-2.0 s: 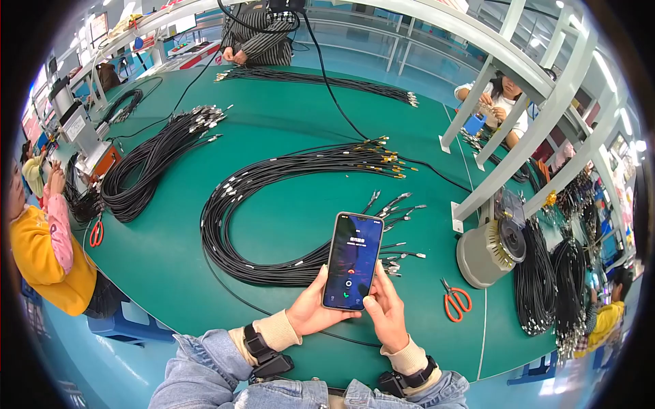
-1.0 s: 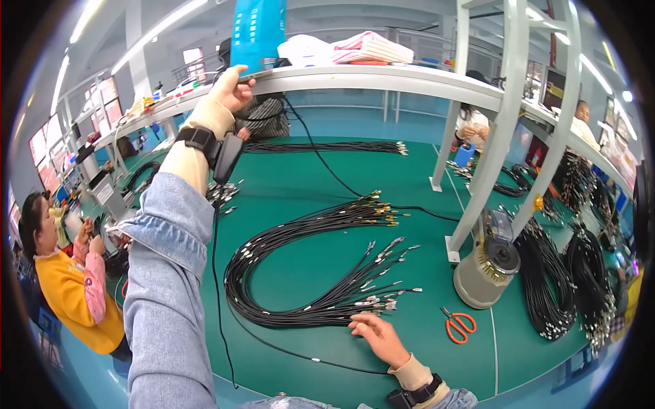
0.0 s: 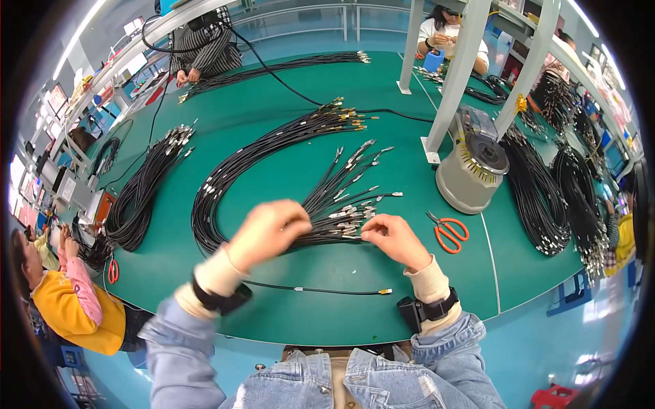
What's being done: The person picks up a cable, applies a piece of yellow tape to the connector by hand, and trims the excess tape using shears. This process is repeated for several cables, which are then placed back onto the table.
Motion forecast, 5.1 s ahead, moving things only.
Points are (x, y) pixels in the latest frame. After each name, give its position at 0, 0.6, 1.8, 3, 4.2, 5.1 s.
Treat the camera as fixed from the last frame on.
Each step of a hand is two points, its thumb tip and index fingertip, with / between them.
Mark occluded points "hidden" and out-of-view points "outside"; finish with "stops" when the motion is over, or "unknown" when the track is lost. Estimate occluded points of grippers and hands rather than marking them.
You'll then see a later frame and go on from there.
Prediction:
black cable with metal connector: (333, 241) (320, 262) (293, 272) (292, 275) (292, 273) (286, 274)
piece of yellow tape: hidden hidden (485, 180) (351, 262) (352, 262) (344, 259)
left hand: (306, 228)/(304, 220) (303, 271)/(302, 263) (359, 250)/(359, 250) (336, 251)/(336, 247) (339, 250)/(340, 242) (333, 243)/(331, 241)
right hand: (367, 230)/(368, 230) (347, 259)/(346, 265) (486, 179)/(481, 178) (343, 249)/(343, 250) (346, 247)/(346, 249) (340, 247)/(339, 248)

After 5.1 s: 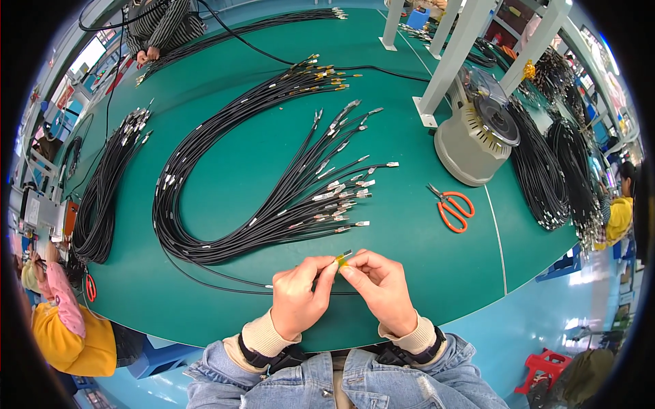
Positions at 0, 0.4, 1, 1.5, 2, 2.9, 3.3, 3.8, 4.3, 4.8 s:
black cable with metal connector: (269, 286) (273, 289) (267, 290) (257, 290) (272, 288) (265, 273) stops
piece of yellow tape: (342, 262) (341, 263) (339, 267) (337, 287) (345, 269) (351, 292) stops
piece of yellow tape: hidden hidden hidden hidden hidden hidden (522, 151) (510, 150) (511, 153) (393, 237)
left hand: (332, 264)/(330, 261) (334, 266)/(334, 269) (330, 265)/(330, 271) (332, 286)/(334, 303) (342, 281)/(345, 269) (335, 249)/(336, 238) (345, 246)/(346, 234) (328, 245)/(329, 238) (326, 251)/(326, 241) (325, 253)/(319, 249)
right hand: (344, 270)/(342, 269) (345, 268)/(343, 269) (344, 270)/(345, 268) (341, 292)/(336, 281) (359, 274)/(353, 270) (453, 233)/(447, 233) (527, 151)/(519, 152) (514, 147)/(512, 156) (513, 155)/(510, 162) (396, 243)/(396, 248)

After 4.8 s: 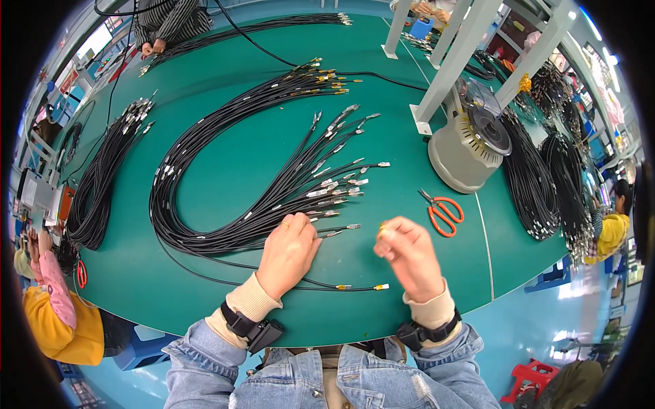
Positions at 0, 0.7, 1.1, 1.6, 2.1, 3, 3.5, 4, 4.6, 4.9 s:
black cable with metal connector: (321, 235) (284, 258) (286, 259) (287, 259) (283, 261) (280, 264) (278, 265) stops
black cable with metal connector: (319, 230) (291, 236) stops
piece of yellow tape: (383, 227) (327, 254) (328, 252) (331, 251) (333, 251) (331, 248) (330, 249) (329, 250) (327, 258) (318, 252)
left hand: (317, 243)/(312, 238) (316, 255)/(315, 249) (316, 254)/(316, 248) (318, 254)/(319, 248) (318, 253)/(325, 243) (322, 248)/(319, 248) (319, 249)/(316, 251) (318, 249)/(316, 250) (315, 252)/(315, 263) (310, 247)/(314, 264)
right hand: (385, 232)/(385, 237) (326, 257)/(327, 258) (328, 253)/(330, 255) (329, 251)/(331, 255) (331, 252)/(330, 251) (333, 251)/(332, 252) (330, 254)/(328, 254) (329, 255)/(327, 254) (327, 255)/(326, 251) (328, 255)/(324, 248)

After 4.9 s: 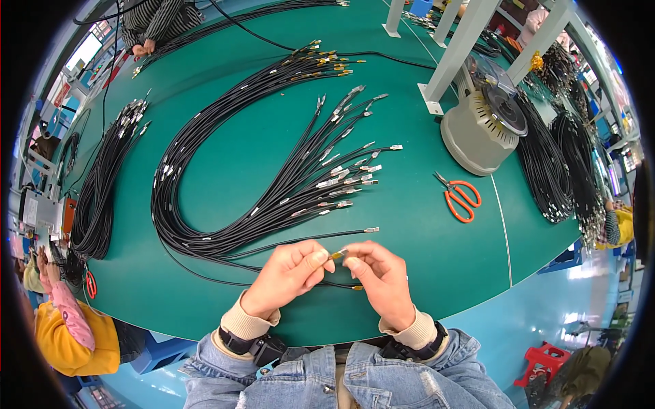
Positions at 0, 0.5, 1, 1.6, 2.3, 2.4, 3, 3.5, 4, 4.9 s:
black cable with metal connector: (303, 239) (303, 239) (315, 244) (325, 250) (316, 256) (316, 255) (317, 256) (318, 256) (316, 256) (316, 262)
piece of yellow tape: (336, 256) (350, 272) (365, 289) stops
piece of yellow tape: hidden hidden hidden (508, 125) (380, 245) (376, 246) stops
left hand: (327, 253)/(332, 271) (346, 278)/(342, 275) (371, 248)/(371, 233) (385, 247)/(384, 240) (371, 250)/(370, 243) (370, 247)/(370, 242) (371, 248)/(371, 243) (371, 248)/(373, 244) (366, 246)/(376, 234) (369, 247)/(367, 246)
right hand: (347, 261)/(343, 252) (354, 272)/(348, 265) (479, 204)/(469, 199) (520, 129)/(514, 132) (387, 257)/(388, 260) (382, 254)/(384, 257) (381, 251)/(384, 255) (381, 248)/(386, 254) (389, 247)/(385, 251) (382, 251)/(379, 251)

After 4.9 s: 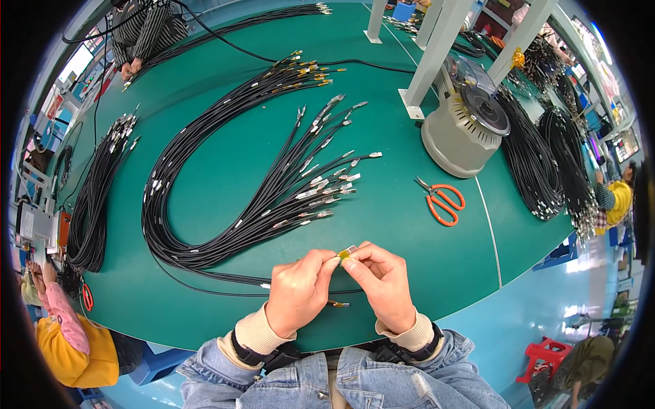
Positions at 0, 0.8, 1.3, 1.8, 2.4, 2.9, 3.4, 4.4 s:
black cable with metal connector: (285, 274) (284, 278) (282, 282) (272, 287) (274, 293) stops
black cable with metal connector: hidden hidden hidden hidden hidden hidden (270, 260) (305, 292)
piece of yellow tape: (344, 255) (340, 261) (341, 266) (346, 267) (370, 282) stops
left hand: (334, 259)/(331, 258) (330, 262)/(330, 267) (327, 265)/(330, 283) (336, 278)/(333, 280) (278, 251)/(270, 236) (217, 277)/(195, 254) (267, 275)/(257, 264) (318, 296)/(321, 281)
right hand: (346, 263)/(344, 263) (343, 266)/(343, 265) (344, 270)/(340, 262) (344, 273)/(337, 268) (346, 284)/(344, 277) (347, 299)/(347, 284) (355, 291)/(353, 280) (364, 253)/(356, 238)

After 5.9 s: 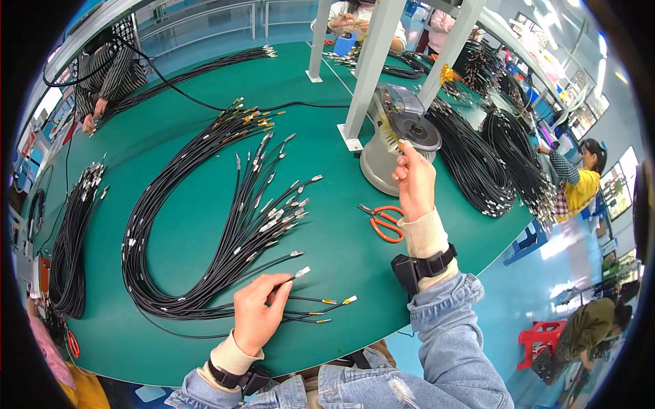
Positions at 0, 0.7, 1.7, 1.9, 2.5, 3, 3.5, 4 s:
black cable with metal connector: (256, 293) (246, 297) (237, 296) stops
piece of yellow tape: (400, 144) (342, 218) (284, 283) stops
left hand: (285, 285)/(283, 281) (277, 285)/(276, 278) (274, 292)/(271, 287) (274, 293)/(272, 288) (276, 293)/(273, 289) (274, 295)/(280, 281) (274, 292)/(277, 280) (277, 290)/(274, 287)
right hand: (405, 146)/(399, 149) (345, 219)/(348, 225) (286, 287)/(289, 291) stops

